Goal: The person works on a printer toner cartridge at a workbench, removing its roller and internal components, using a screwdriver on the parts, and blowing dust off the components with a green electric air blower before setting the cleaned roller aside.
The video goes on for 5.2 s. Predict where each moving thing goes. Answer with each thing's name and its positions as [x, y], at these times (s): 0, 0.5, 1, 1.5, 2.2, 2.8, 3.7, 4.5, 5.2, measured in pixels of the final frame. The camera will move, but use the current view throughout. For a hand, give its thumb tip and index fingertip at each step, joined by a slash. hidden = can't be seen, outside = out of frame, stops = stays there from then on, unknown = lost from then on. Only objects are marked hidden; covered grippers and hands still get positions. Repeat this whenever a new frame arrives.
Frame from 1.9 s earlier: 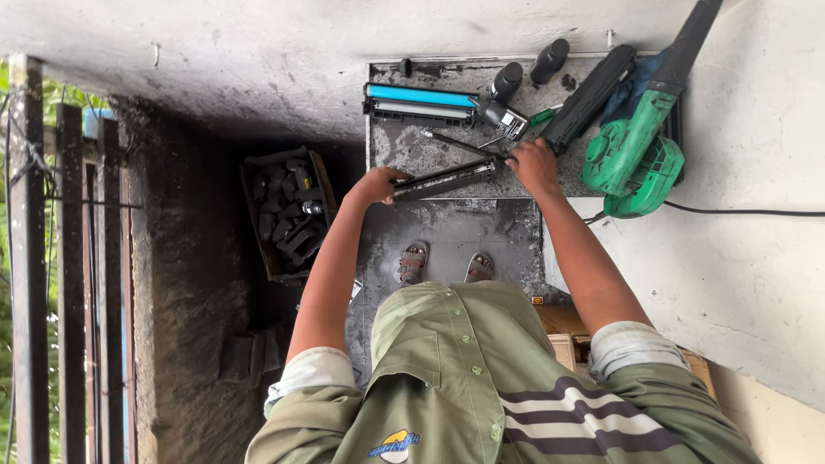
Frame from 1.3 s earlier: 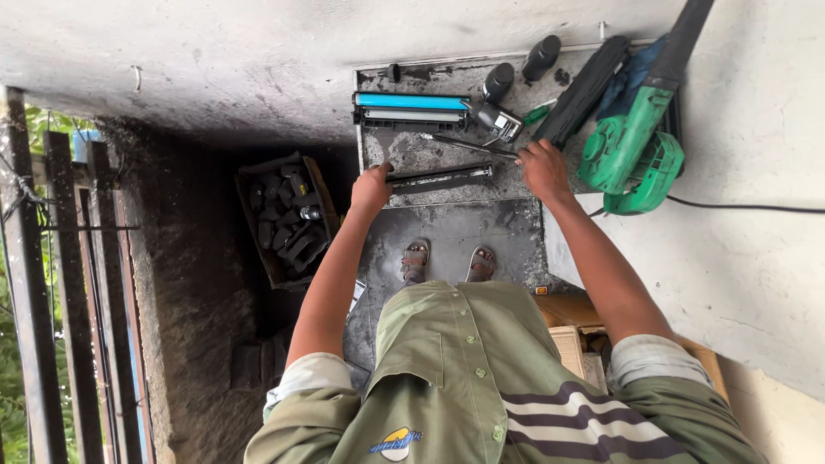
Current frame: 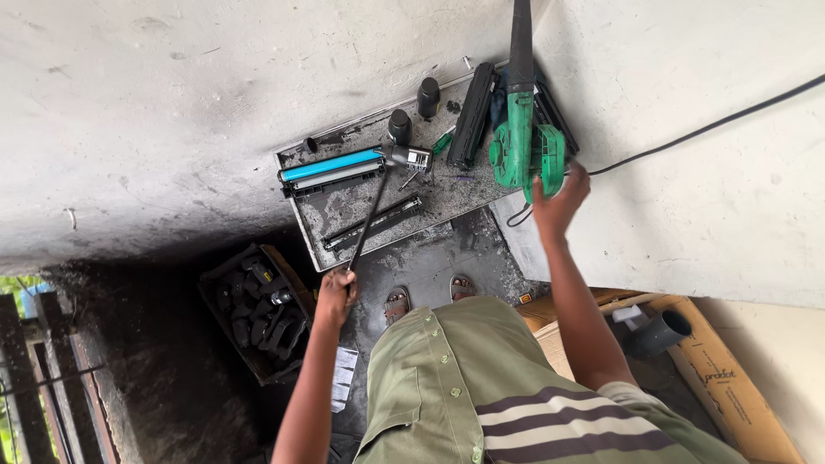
thin metal roller: [369, 220] [359, 212] [309, 226] [268, 292] [310, 289] [329, 294] [324, 309] [275, 303] [319, 288]
green electric air blower: [525, 142] [528, 132] [524, 221] [499, 299] [504, 298] [484, 298] [470, 300] [482, 311] [453, 293]
left hand: [356, 266]/[354, 278] [364, 264]/[374, 275] [359, 270]/[365, 273] [319, 294]/[328, 296] [356, 303]/[364, 307] [375, 309]/[380, 315] [381, 324]/[377, 328] [334, 319]/[336, 333] [370, 324]/[372, 331]
right hand: [535, 172]/[570, 152] [529, 158]/[548, 135] [569, 215]/[572, 202] [546, 266]/[529, 250] [551, 270]/[532, 252] [528, 270]/[513, 252] [511, 269]/[497, 253] [525, 278]/[505, 258] [495, 266]/[484, 250]

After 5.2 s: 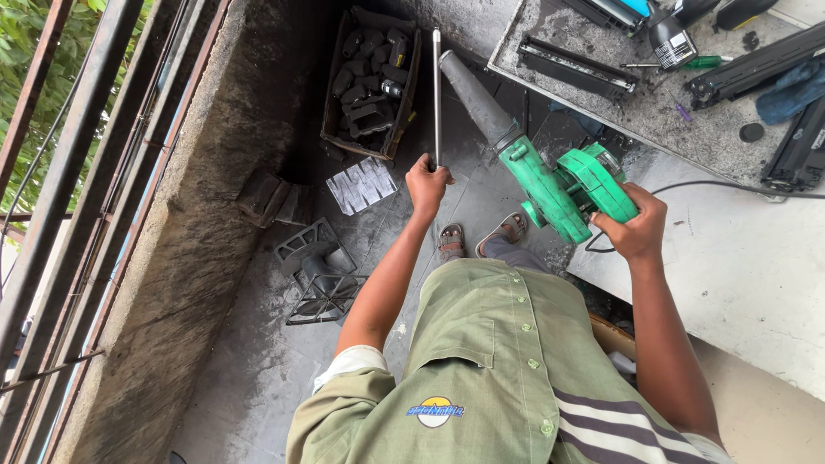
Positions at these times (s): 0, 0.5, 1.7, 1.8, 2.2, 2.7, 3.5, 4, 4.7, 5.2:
thin metal roller: [437, 99] [382, 72] [354, 124] [353, 122] [369, 94] [402, 63] [694, 39] [650, 105] [635, 116] [598, 23]
green electric air blower: [565, 187] [558, 228] [749, 128] [750, 124] [745, 115] [757, 114] stops
dark blue cloth: [792, 94] [792, 94] [792, 94] [792, 94] [792, 94] [779, 100] [614, 91] [694, 63] [699, 76] [593, 113]
left hand: [441, 167]/[438, 173] [421, 109]/[424, 111] [379, 154]/[380, 158] [378, 153]/[380, 158] [395, 132]/[395, 136] [412, 121]/[412, 120] [581, 121]/[581, 122] [594, 131]/[577, 139] [572, 151]/[559, 151] [547, 99]/[535, 107]
right hand: [595, 214]/[601, 195] [594, 250]/[598, 225] [698, 181]/[713, 164] [696, 177]/[709, 159] [694, 167]/[723, 152] [749, 115]/[812, 87] [623, 98]/[610, 103] [739, 62]/[721, 62] [723, 72]/[706, 78] [626, 89]/[624, 121]

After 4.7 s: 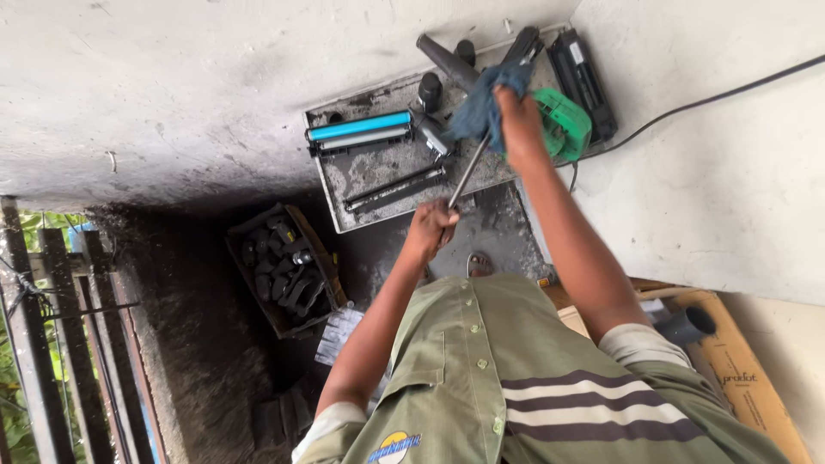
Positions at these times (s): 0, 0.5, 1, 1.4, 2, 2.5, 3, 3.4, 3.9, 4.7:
thin metal roller: [476, 157] [393, 127] [335, 185] [341, 206] [356, 206] [419, 210] [434, 220] [434, 224] [435, 231] [433, 230]
dark blue cloth: [487, 106] [449, 172] [535, 55] stops
left hand: [458, 212]/[450, 219] [408, 197]/[406, 207] [360, 246]/[359, 244] [367, 267]/[367, 272] [373, 270]/[371, 277] [400, 273]/[391, 281] [401, 282]/[400, 283] [399, 286]/[398, 286] [397, 292]/[393, 289] [389, 284]/[381, 282]
right hand: [500, 90]/[495, 99] [454, 142]/[476, 154] [505, 116]/[502, 121] [465, 136]/[452, 122] [455, 147]/[462, 140] [473, 152]/[467, 147] [477, 174]/[473, 163] [481, 173]/[477, 161] [486, 189]/[478, 174] [482, 197]/[488, 185]

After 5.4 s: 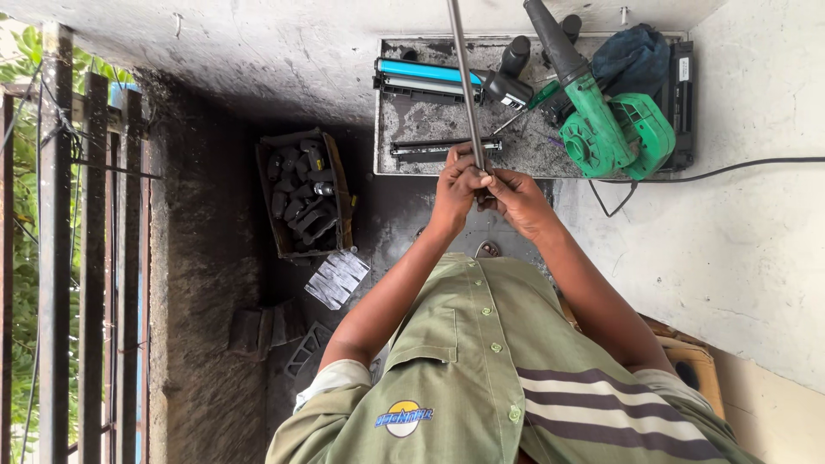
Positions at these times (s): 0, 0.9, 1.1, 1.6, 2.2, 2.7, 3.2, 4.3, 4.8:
thin metal roller: [467, 88] [509, 177] [512, 181] [506, 185] [502, 173] [478, 152] [461, 152] [459, 156] [457, 160]
left hand: [490, 176]/[489, 167] [495, 158]/[498, 133] [505, 173]/[494, 146] [499, 173]/[487, 149] [464, 156]/[460, 143] [397, 156]/[386, 137] [402, 167]/[394, 139] [408, 166]/[400, 138] [407, 170]/[403, 140]
right hand: [491, 180]/[477, 178] [521, 209]/[514, 204] [522, 209]/[517, 196] [520, 205]/[510, 198] [529, 195]/[521, 186] [523, 160]/[516, 151] [510, 155]/[505, 146] [510, 161]/[507, 150] [505, 165]/[506, 162]

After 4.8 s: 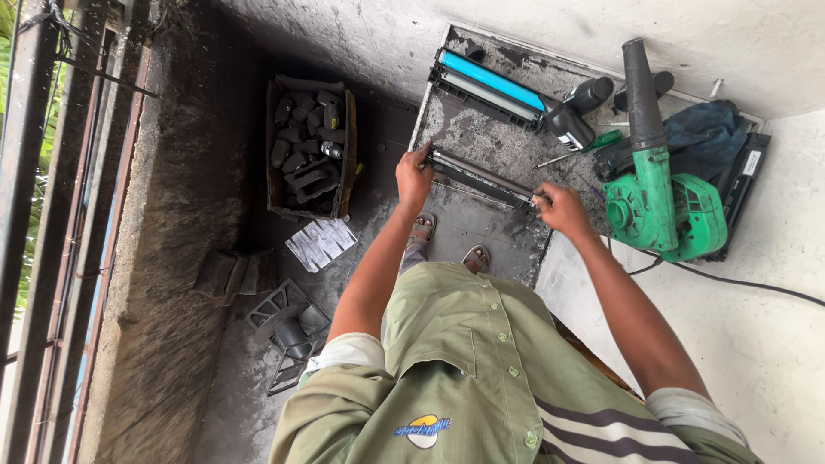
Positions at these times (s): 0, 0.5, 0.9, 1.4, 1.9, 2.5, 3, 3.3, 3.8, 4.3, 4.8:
black toner cartridge section: [480, 180] [482, 186] [505, 216] [520, 187] [522, 184] [537, 166] [510, 155] [511, 143] [510, 153] [594, 151] [605, 173]
thin metal roller: [481, 173] [481, 174] [478, 171] [473, 172] [488, 186] [486, 192] [446, 160] [453, 150] [450, 156] hidden hidden
green-handled screwdriver: [586, 147] [586, 147] [586, 147] [586, 147] [586, 147] [586, 147] [586, 147] [557, 156] [554, 164] [573, 218] [554, 219]
left hand: [426, 167]/[431, 135] [426, 162]/[431, 133] [423, 156]/[427, 129] [417, 161]/[422, 131] [481, 194]/[495, 176] [486, 195]/[502, 182] [487, 196]/[511, 197] [479, 213]/[510, 190] [498, 231]/[489, 203] [490, 190]/[487, 158] [486, 186]/[481, 156]
right hand: [527, 192]/[529, 190] [524, 200]/[534, 194] [519, 194]/[518, 180] [510, 196]/[522, 190] [521, 198]/[522, 187] [517, 201]/[519, 192] [558, 155]/[560, 149] [542, 153]/[540, 148] [551, 160]/[541, 152] [567, 236]/[580, 222] [545, 233]/[554, 219]

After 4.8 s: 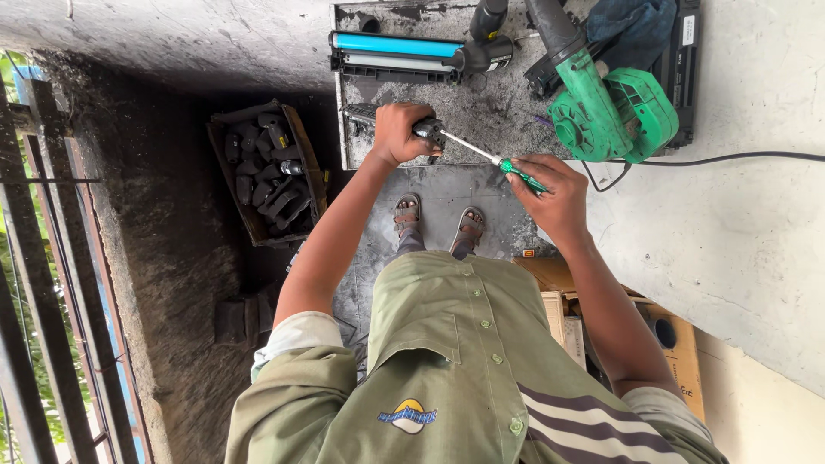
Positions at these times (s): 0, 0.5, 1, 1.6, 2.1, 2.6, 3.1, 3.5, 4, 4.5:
green-handled screwdriver: [500, 162] [499, 160] [500, 161] [503, 168] [508, 182] [512, 190] [506, 193] [509, 196] [507, 198] [503, 201]
left hand: [442, 149]/[429, 121] [446, 148]/[434, 120] [448, 148]/[435, 119] [452, 158]/[438, 128] [457, 169]/[443, 141] [457, 168]/[445, 145] [458, 167]/[445, 141] [459, 169]/[445, 144] stops
right hand: [511, 177]/[514, 159] [512, 175]/[513, 158] [513, 176]/[516, 160] [519, 174]/[521, 161] [512, 195]/[532, 183] [513, 194]/[533, 200] [512, 192]/[528, 208] [514, 196]/[532, 212] [507, 201]/[520, 207] [499, 213]/[521, 199]

